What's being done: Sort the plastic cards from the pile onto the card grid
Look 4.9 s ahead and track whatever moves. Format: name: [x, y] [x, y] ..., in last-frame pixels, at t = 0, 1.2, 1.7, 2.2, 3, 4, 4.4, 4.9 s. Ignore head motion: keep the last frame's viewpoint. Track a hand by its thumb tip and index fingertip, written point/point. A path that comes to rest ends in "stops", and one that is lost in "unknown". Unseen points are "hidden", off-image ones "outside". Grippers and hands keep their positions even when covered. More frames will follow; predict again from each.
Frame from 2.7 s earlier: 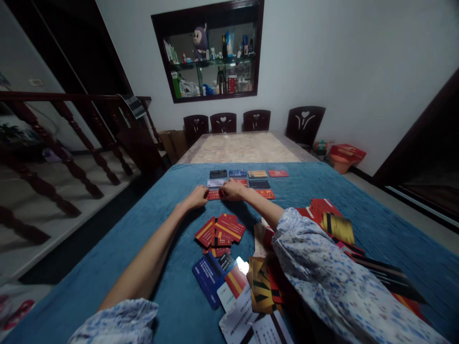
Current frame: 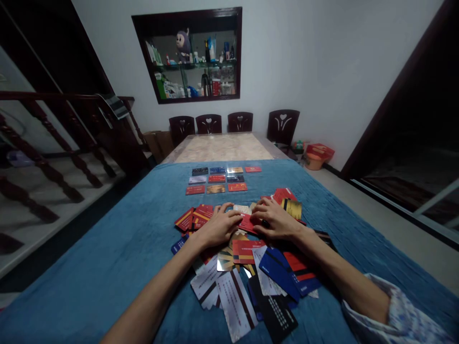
red card with gold emblem: [247, 223] [247, 223] [247, 223] [244, 218] [244, 213] [248, 206] [240, 208] [239, 211]
left hand: [238, 227]/[245, 223] [232, 223]/[239, 221] [239, 234]/[241, 227] [238, 223]/[234, 228] [230, 215]/[236, 216] [231, 213]/[236, 211] [233, 212]/[237, 208] [229, 216]/[237, 207]
right hand: [253, 228]/[251, 224] [252, 225]/[247, 219] [251, 233]/[247, 223] [250, 226]/[249, 223] [255, 215]/[250, 215] [255, 202]/[250, 201] [244, 207]/[241, 206] [245, 212]/[239, 207]

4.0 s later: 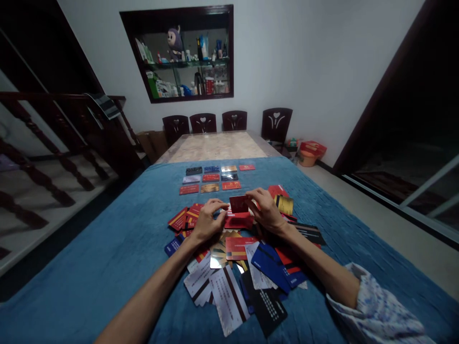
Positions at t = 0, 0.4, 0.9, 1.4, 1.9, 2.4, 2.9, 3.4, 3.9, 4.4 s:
red card with gold emblem: [240, 204] [232, 206] [231, 209] [232, 209] [234, 208] [241, 202] [246, 189] [247, 173] [246, 165] [247, 165]
left hand: [224, 212]/[229, 210] [226, 210]/[230, 206] [223, 214]/[230, 206] [222, 216]/[230, 204] [223, 217]/[227, 201] [231, 213]/[234, 199] [237, 198]/[239, 189] [239, 181]/[241, 176] [241, 171]/[240, 168] [240, 170]/[241, 169]
right hand: [247, 200]/[242, 199] [237, 205]/[234, 204] [238, 210]/[233, 205] [244, 213]/[235, 203] [244, 217]/[237, 198] [250, 211]/[244, 195] [257, 196]/[251, 188] [256, 180]/[251, 172] [253, 170]/[250, 166] [252, 169]/[250, 167]

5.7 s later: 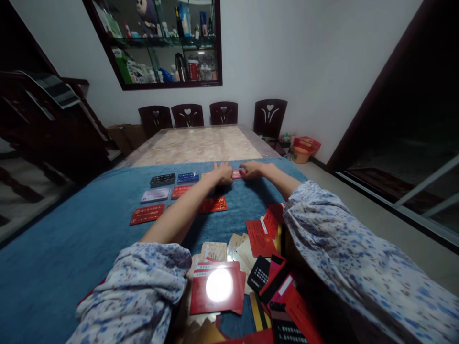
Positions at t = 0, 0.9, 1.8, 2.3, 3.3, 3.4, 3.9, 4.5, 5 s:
gold card with black stripe: [291, 244] [291, 244] [291, 244] [291, 244] [292, 235] [292, 236] [288, 230] [286, 225] [284, 223]
left hand: [228, 182]/[232, 177] [248, 200]/[251, 194] [274, 239]/[287, 233] [275, 243]/[290, 246] [275, 244]/[276, 242] [277, 244]/[276, 243] [276, 232]/[272, 241] [267, 227]/[275, 227] [267, 229]/[282, 211]
right hand: [245, 177]/[240, 171] [261, 187]/[258, 188] [292, 224]/[287, 224] [298, 231]/[293, 231] [299, 243]/[287, 231] [297, 243]/[287, 232] [298, 230]/[289, 229] [301, 222]/[292, 217] [298, 227]/[287, 213]

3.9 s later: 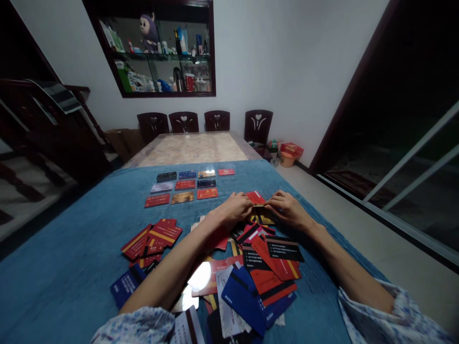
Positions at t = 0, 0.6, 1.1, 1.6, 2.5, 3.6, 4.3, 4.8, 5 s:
gold card with black stripe: [260, 206] [259, 204] [258, 203] [258, 201] [244, 203] [197, 204] [183, 199] stops
left hand: [252, 208]/[249, 216] [247, 206]/[252, 207] [246, 208]/[257, 196] [248, 207]/[254, 195] [233, 210]/[237, 200] [188, 213]/[194, 200] [174, 208]/[179, 199] [172, 206]/[177, 203] [172, 206]/[178, 202]
right hand: [266, 206]/[262, 208] [269, 202]/[264, 199] [268, 206]/[261, 197] [266, 208]/[261, 194] [252, 210]/[248, 196] [206, 210]/[205, 199] [193, 205]/[193, 198] stops

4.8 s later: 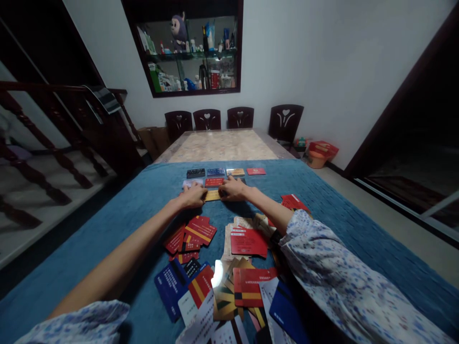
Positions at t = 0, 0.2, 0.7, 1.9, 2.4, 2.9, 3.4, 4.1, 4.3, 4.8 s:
red card with gold emblem: [293, 203] [293, 203] [293, 203] [293, 203] [289, 214] [283, 213] [278, 213] [276, 211] [277, 210] [273, 206]
left hand: [201, 201]/[206, 198] [201, 201]/[206, 198] [201, 201]/[206, 195] [242, 219]/[250, 211] [271, 223]/[275, 223] [268, 220]/[272, 223] [270, 222]/[263, 223] [264, 214]/[260, 220] [259, 209]/[258, 217] [250, 204]/[258, 205]
right hand: [222, 200]/[221, 196] [222, 200]/[219, 195] [222, 201]/[219, 194] [280, 206]/[279, 208] [285, 213]/[280, 212] [280, 216]/[265, 210] [283, 215]/[270, 209] [279, 209]/[269, 209] [278, 204]/[270, 205] [278, 199]/[273, 201]

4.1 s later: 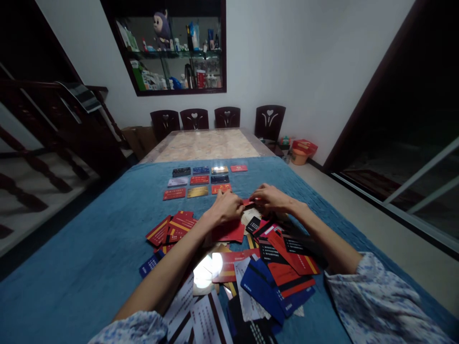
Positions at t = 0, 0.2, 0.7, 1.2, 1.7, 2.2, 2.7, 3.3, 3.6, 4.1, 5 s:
red card with gold emblem: [247, 202] [247, 201] [244, 198] [244, 198] [242, 196] [242, 195] [242, 196] [242, 195] [243, 192] [242, 182] [242, 171]
left hand: [243, 207]/[240, 213] [239, 202]/[238, 210] [230, 199]/[238, 200] [230, 199]/[238, 195] [233, 203]/[238, 196] [230, 202]/[236, 194] [233, 204]/[238, 193] [233, 203]/[235, 194] [233, 200]/[235, 190] [233, 191]/[234, 183] [234, 178]/[236, 172]
right hand: [257, 202]/[249, 203] [256, 197]/[250, 199] [255, 193]/[252, 195] [255, 194]/[249, 190] [253, 198]/[248, 191] [250, 197]/[246, 191] [249, 201]/[247, 188] [250, 202]/[247, 188] [251, 199]/[247, 186] [250, 190]/[246, 179] [249, 178]/[246, 170]

